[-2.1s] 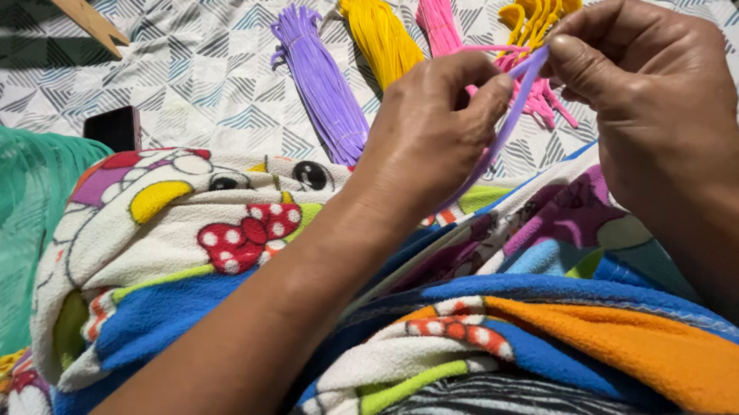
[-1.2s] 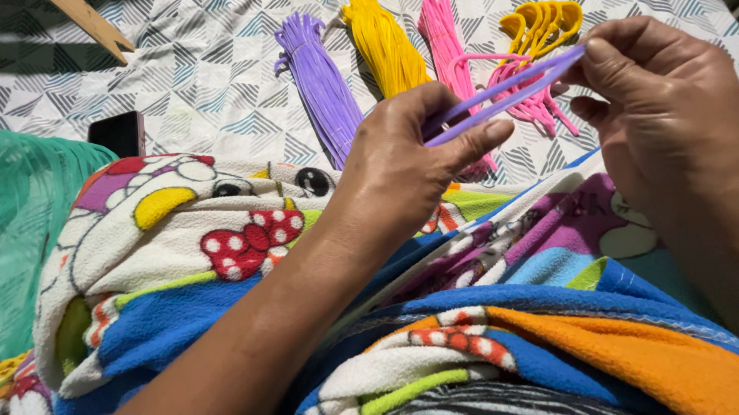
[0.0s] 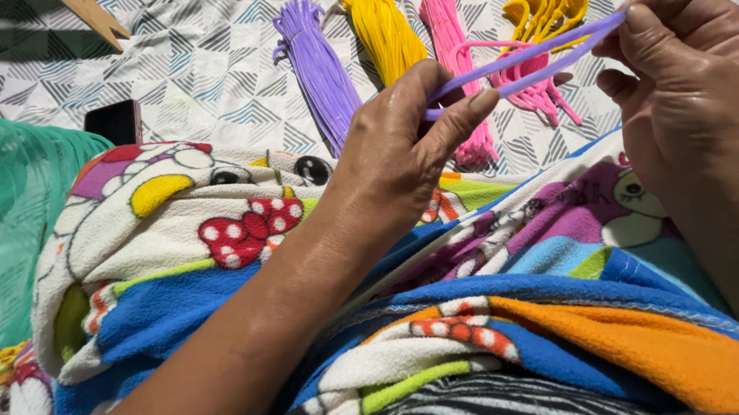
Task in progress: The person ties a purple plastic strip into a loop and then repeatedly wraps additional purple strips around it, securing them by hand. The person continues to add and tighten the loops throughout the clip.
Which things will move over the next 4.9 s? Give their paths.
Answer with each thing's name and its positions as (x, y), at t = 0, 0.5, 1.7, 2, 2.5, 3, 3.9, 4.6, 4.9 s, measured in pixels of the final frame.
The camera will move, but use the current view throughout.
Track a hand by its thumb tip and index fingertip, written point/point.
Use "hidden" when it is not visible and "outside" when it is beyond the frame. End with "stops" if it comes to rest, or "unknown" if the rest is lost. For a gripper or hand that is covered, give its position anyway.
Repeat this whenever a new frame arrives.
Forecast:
purple pipe cleaner: (520, 69) (524, 65) (529, 70) (505, 96) (496, 90) (486, 84) (434, 84) (429, 101) (415, 104)
left hand: (488, 99)/(459, 102) (471, 96)/(444, 119) (447, 106)/(443, 142) (507, 124)/(482, 104) (485, 91)/(481, 121) (432, 96)/(459, 135) (427, 96)/(439, 110) (446, 121)/(450, 126) (450, 110)/(450, 121)
right hand: (632, 15)/(619, 16) (633, 19)/(618, 31) (625, 27)/(625, 33) (572, 49)/(566, 48) (537, 72)/(534, 65) (555, 63)/(556, 53) (493, 106)/(488, 109) (476, 140)/(475, 136) (467, 138)/(467, 133)

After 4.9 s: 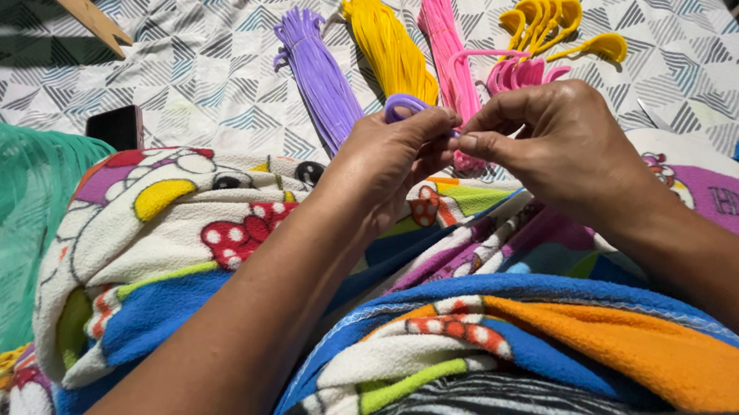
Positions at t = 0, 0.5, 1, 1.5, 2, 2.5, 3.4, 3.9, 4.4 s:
left hand: (450, 114)/(450, 126) (441, 97)/(450, 105) (441, 100)/(447, 109) (447, 103)/(446, 113) (451, 111)/(455, 119) (445, 107)/(450, 113) (449, 108)/(448, 117) stops
right hand: (467, 142)/(467, 138) (490, 115)/(472, 124) (468, 130)/(464, 121) (475, 128)/(468, 116) (473, 138)/(457, 149) (479, 134)/(464, 136) (473, 135)/(463, 127) (475, 132)/(461, 141) (479, 123)/(462, 137)

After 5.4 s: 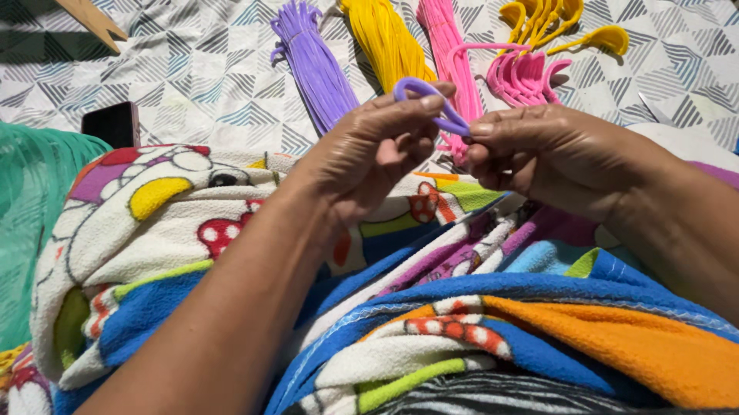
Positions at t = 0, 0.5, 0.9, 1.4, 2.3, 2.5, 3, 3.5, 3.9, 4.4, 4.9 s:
purple pipe cleaner: (434, 105) (437, 102) (442, 101) (438, 104) (331, 144) (337, 146) (358, 162) (353, 162) (352, 159) (360, 159) (371, 159)
purple pipe cleaner: hidden hidden hidden hidden hidden hidden hidden (401, 153) (419, 71) (442, 57) (386, 170)
left hand: (436, 101)/(446, 93) (409, 74)/(437, 77) (415, 73)/(438, 70) (416, 60)/(459, 67) (309, 85)/(330, 96) (319, 88)/(338, 100) (343, 114)/(370, 119) (342, 114)/(362, 117) (341, 115)/(361, 117) (355, 125)/(359, 131) (391, 96)/(405, 104)
right hand: (480, 129)/(471, 140) (483, 127)/(486, 143) (484, 129)/(484, 147) (477, 126)/(477, 144) (368, 135)/(381, 143) (372, 137)/(381, 145) (385, 156)/(386, 159) (473, 153)/(490, 153) (512, 81)/(520, 83) (544, 69)/(549, 69) (504, 158)/(513, 162)

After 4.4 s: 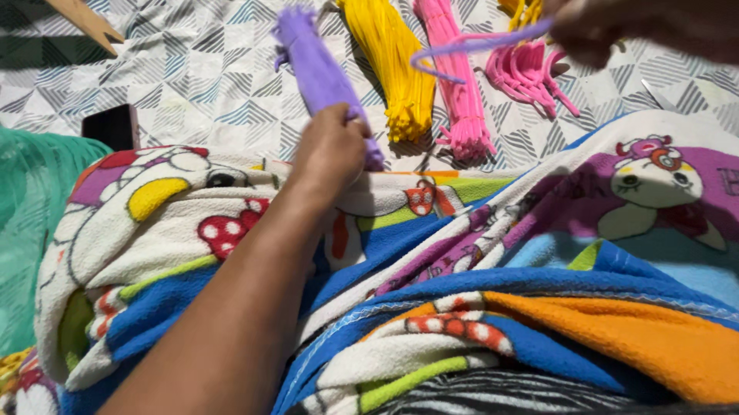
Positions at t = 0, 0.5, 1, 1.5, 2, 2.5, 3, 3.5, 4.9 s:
purple pipe cleaner: (363, 157) (373, 157) (404, 119) (407, 120) (409, 121) (401, 119) (421, 126) (406, 119) (399, 115)
purple pipe cleaner: (445, 51) (388, 168) (453, 112) (458, 112) (458, 107) (459, 113) (463, 100) (464, 86) (455, 69)
left hand: (357, 122)/(361, 128) (393, 93)/(408, 100) (425, 121)/(435, 135) (428, 119)/(441, 140) (430, 122)/(439, 142) (425, 119)/(436, 137) (479, 158)/(431, 123) (446, 130)/(418, 135) (443, 117)/(443, 130)
right hand: (550, 62)/(555, 62) (508, 154)/(518, 158) (517, 34)/(512, 48) (520, 37)/(510, 38) (521, 29)/(511, 27) (516, 40)/(512, 39) (502, 41)/(502, 41) (518, 28)/(517, 27) (467, 69)/(459, 83)

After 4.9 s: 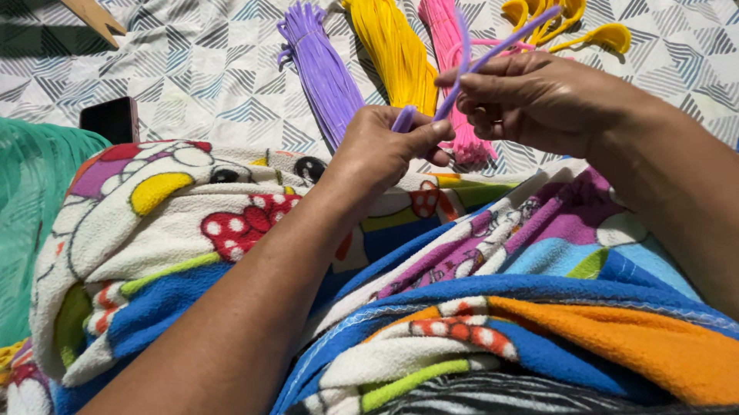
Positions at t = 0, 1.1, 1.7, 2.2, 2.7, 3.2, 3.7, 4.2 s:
purple pipe cleaner: (403, 121) (408, 125) (399, 127) (394, 116) (377, 128) (378, 137) (404, 134) (424, 133)
purple pipe cleaner: (460, 78) (467, 87) (478, 80) (459, 86) (441, 82) (420, 87) (467, 55) (463, 56)
left hand: (447, 124)/(445, 137) (448, 122)/(453, 146) (452, 133)/(444, 147) (439, 114)/(435, 133) (419, 94)/(417, 108) (410, 89)/(408, 103) (410, 134)/(409, 89) (424, 117)/(424, 85)
right hand: (471, 78)/(463, 92) (464, 90)/(463, 98) (478, 75)/(475, 81) (458, 93)/(456, 99) (452, 83)/(448, 87) (434, 112)/(439, 114) (465, 82)/(479, 81) (456, 91)/(455, 89)

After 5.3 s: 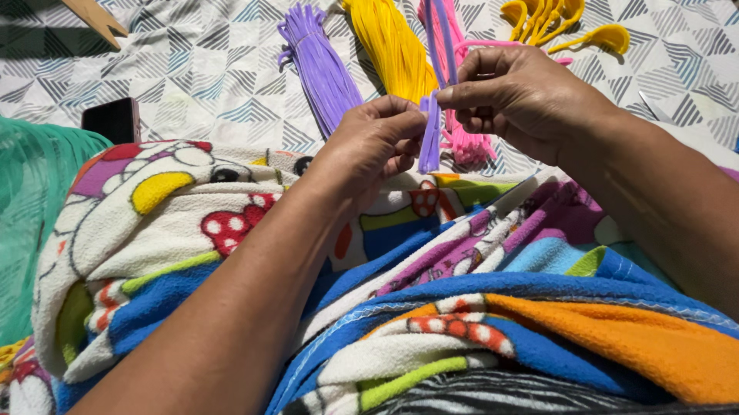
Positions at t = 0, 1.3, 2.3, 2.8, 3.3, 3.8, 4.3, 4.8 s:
purple pipe cleaner: (430, 135) (425, 131) (390, 104) (373, 90) (386, 98) (426, 105) (430, 134) (437, 146)
purple pipe cleaner: (445, 55) (434, 65) (450, 55) (442, 76) (446, 73) (409, 53) (454, 65) (495, 56)
left hand: (431, 116)/(424, 118) (432, 120)/(432, 123) (386, 85)/(398, 95) (360, 69)/(376, 77) (381, 74)/(396, 89) (427, 92)/(440, 106) (439, 118)/(447, 139) (451, 133)/(448, 154)
right hand: (442, 94)/(460, 92) (440, 102)/(451, 99) (501, 84)/(500, 96) (515, 99)/(508, 111) (507, 94)/(519, 110) (447, 93)/(447, 102) (459, 82)/(451, 96) (470, 65)/(466, 86)

